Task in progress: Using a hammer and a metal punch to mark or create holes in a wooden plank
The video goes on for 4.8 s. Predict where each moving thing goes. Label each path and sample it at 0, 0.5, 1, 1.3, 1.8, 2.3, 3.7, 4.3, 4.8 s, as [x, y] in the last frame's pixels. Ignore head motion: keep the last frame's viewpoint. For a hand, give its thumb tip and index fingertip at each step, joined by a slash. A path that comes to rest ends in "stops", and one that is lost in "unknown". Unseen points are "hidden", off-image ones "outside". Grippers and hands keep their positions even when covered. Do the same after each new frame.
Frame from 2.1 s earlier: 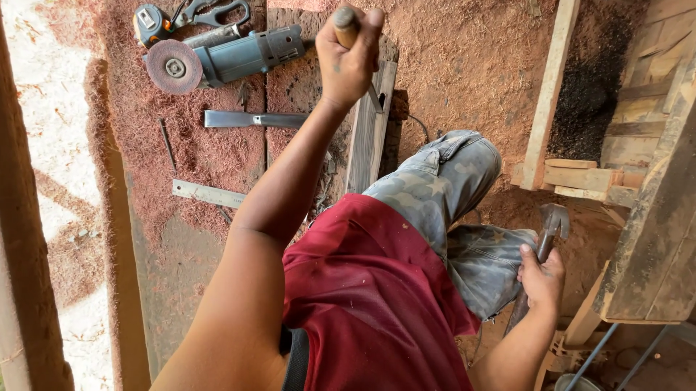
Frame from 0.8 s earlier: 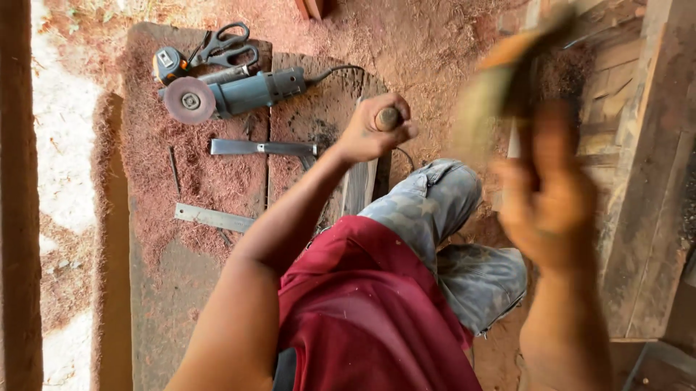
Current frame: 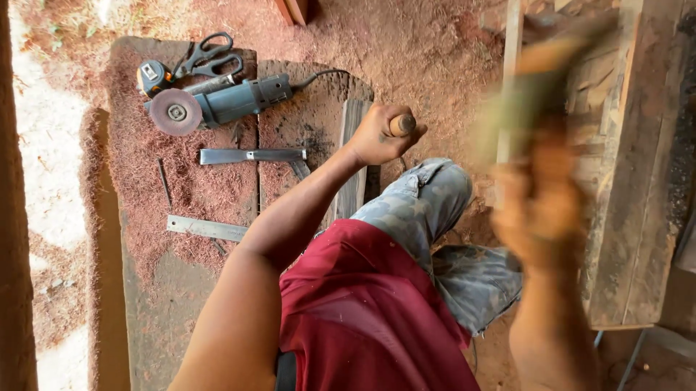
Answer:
claw hammer: [538, 152] [482, 193] [511, 282] [513, 278] [509, 275] [512, 276] [517, 278] [522, 248] [444, 163]
narrow chisel with light wooden handle: [389, 130] [392, 127] [388, 60] [392, 127] [386, 117] [394, 115] [393, 116] [390, 113] [393, 119]
left hand: [415, 133]/[410, 135] [425, 145]/[412, 124] [419, 44]/[406, 49] [430, 140]/[418, 126] [418, 117]/[401, 116] [427, 120]/[411, 120] [426, 120]/[413, 118] [422, 120]/[408, 118] [423, 128]/[415, 119]
right hand: [509, 179]/[521, 145] [460, 200]/[481, 168] [507, 269]/[532, 253] [508, 264]/[534, 250] [500, 264]/[526, 250] [504, 267]/[530, 251] [509, 265]/[536, 251] [515, 240]/[540, 221] [448, 180]/[471, 143]

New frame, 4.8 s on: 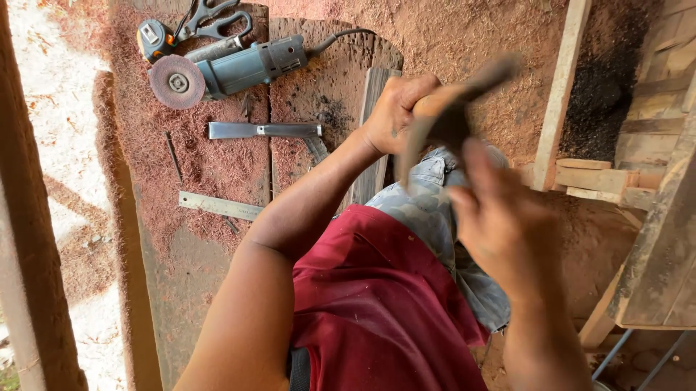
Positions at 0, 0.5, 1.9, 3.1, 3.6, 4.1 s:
claw hammer: [470, 168] [459, 158] [517, 292] [584, 196] [511, 163] [434, 192]
narrow chisel with light wooden handle: [411, 111] hidden [364, 84] [398, 130] [396, 110] [393, 121]
left hand: [447, 122]/[437, 111] [446, 122]/[432, 115] [383, 53]/[367, 69] [433, 120]/[411, 127] [419, 129]/[413, 124] [415, 127]/[418, 121]
right hand: [472, 187]/[505, 148] [477, 203]/[493, 176] [509, 281]/[540, 267] [557, 209]/[587, 183] [500, 190]/[523, 154] [425, 207]/[438, 170]

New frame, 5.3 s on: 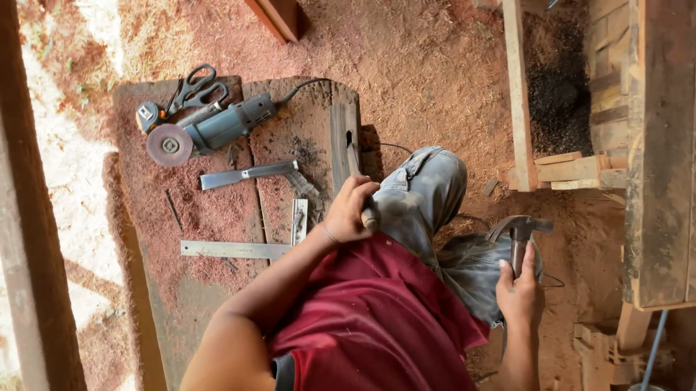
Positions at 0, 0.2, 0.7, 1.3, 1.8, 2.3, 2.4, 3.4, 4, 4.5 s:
claw hammer: [517, 272] [518, 268] [524, 274] [405, 143] [405, 166] [478, 182] [510, 203] [556, 274] [554, 265] [549, 263]
narrow chisel with light wooden handle: [360, 190] [339, 169] [293, 120] [178, 187] [181, 168] [244, 134] [275, 114] [345, 46] [344, 45] [347, 50]
left hand: [378, 210]/[379, 184] [359, 161]/[355, 150] [313, 95]/[304, 104] [192, 158]/[186, 165] [203, 157]/[197, 150] [253, 135]/[252, 107] [286, 117]/[279, 94] outside/[377, 9] [364, 3]/[371, 13] [362, 3]/[369, 10]
right hand: [504, 265]/[532, 245] [504, 266]/[531, 245] [507, 262]/[526, 261] [377, 140]/[384, 132] [384, 172]/[386, 160] [470, 167]/[467, 170] [493, 189]/[494, 197] [559, 258]/[552, 261] [552, 251]/[547, 254] [547, 248]/[544, 252]

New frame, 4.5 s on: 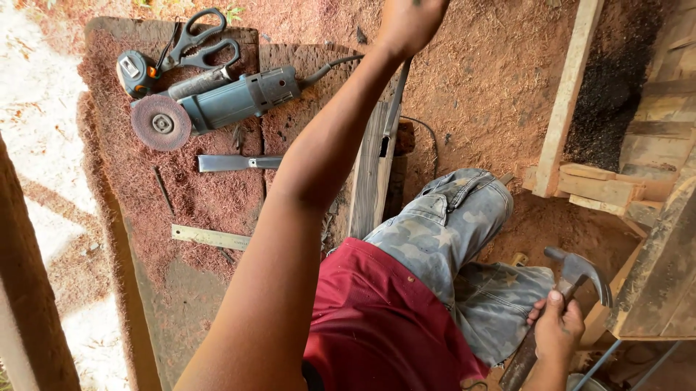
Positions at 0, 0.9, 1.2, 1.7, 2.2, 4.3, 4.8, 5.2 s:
claw hammer: [552, 307] [554, 315] [551, 316] [551, 315] [551, 309] [452, 228] [444, 221] [550, 288]
narrow chisel with light wooden handle: [408, 54] [349, 193] [376, 222] [404, 201] [371, 213] hidden hidden [399, 155]
left hand: outside/[454, 1] [364, 228]/[354, 223] [412, 235]/[394, 234] [450, 230]/[432, 234] [404, 215]/[390, 217] [435, 163]/[424, 152] [429, 158]/[422, 155] [428, 168]/[409, 166]
right hand: [556, 294]/[550, 294] [556, 303]/[549, 304] [553, 301]/[546, 307] [553, 302]/[546, 308] [553, 296]/[548, 299] [446, 229]/[461, 197] [438, 224]/[450, 196] [536, 280]/[563, 261]

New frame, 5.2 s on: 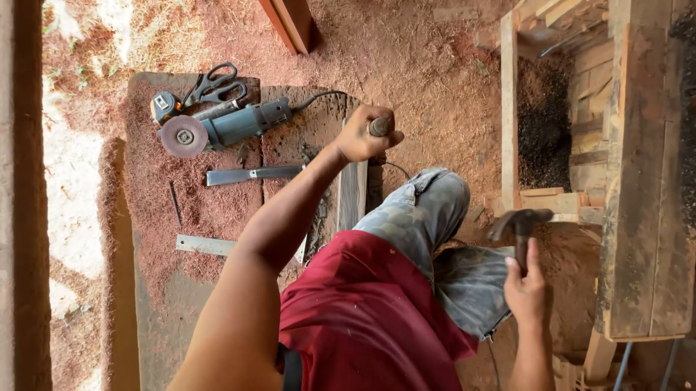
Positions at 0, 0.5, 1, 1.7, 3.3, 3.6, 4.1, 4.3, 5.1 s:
claw hammer: [524, 266] [524, 282] [524, 285] [518, 281] [579, 231] [442, 197] [523, 293] [523, 288] [511, 283]
narrow chisel with light wooden handle: [372, 131] [375, 166] [415, 130] [407, 134] [352, 122] [361, 141] [386, 135] [388, 167] [389, 123]
left hand: [395, 140]/[380, 140] [402, 164]/[381, 166] [452, 150]/[460, 122] [457, 151]/[456, 142] [413, 121]/[401, 134] [403, 148]/[398, 140] [416, 150]/[393, 151] [409, 168]/[392, 173] [397, 122]/[386, 111]
right hand: [510, 260]/[529, 238] [517, 276]/[539, 266] [518, 274]/[537, 261] [509, 272]/[533, 259] [511, 204]/[526, 188] [430, 201]/[447, 165] [513, 285]/[538, 273] [515, 278]/[541, 269] [504, 277]/[527, 267]

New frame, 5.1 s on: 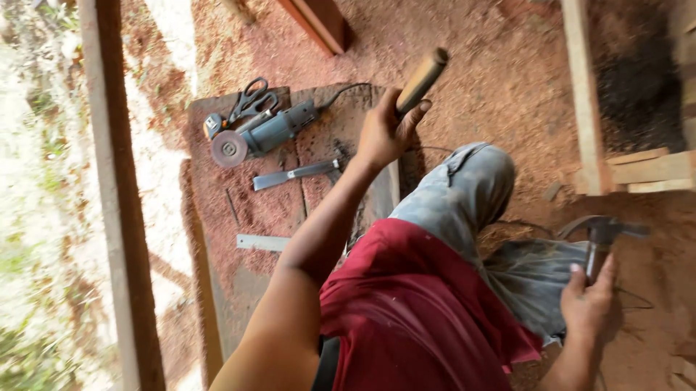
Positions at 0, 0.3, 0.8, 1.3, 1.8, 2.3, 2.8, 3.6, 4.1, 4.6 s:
claw hammer: [589, 277] [599, 286] [589, 276] [586, 268] [586, 268] [578, 266] [579, 254] [581, 263] [579, 264] [581, 257]
narrow chisel with light wooden handle: [400, 106] [327, 154] [297, 188] stops
wide chisel with dark handle: [296, 174] [296, 174] [297, 169] [320, 113] [389, 102] [385, 87] [401, 112] [405, 113] [403, 114] [399, 120]
left hand: [419, 107]/[408, 97] [341, 148]/[341, 143] [305, 172]/[309, 153] [353, 92]/[341, 80] [425, 97]/[415, 94] [418, 84]/[406, 46] [432, 108]/[419, 109] [442, 114]/[427, 114] [444, 117]/[431, 115] [435, 128]/[422, 124]
right hand: [579, 269]/[611, 257] [585, 273]/[622, 262] [577, 266]/[612, 255] [574, 261]/[606, 249] [574, 261]/[603, 248] [565, 260]/[597, 249] [563, 252]/[592, 238] [568, 258]/[598, 245] [568, 259]/[598, 243] [567, 253]/[596, 239]

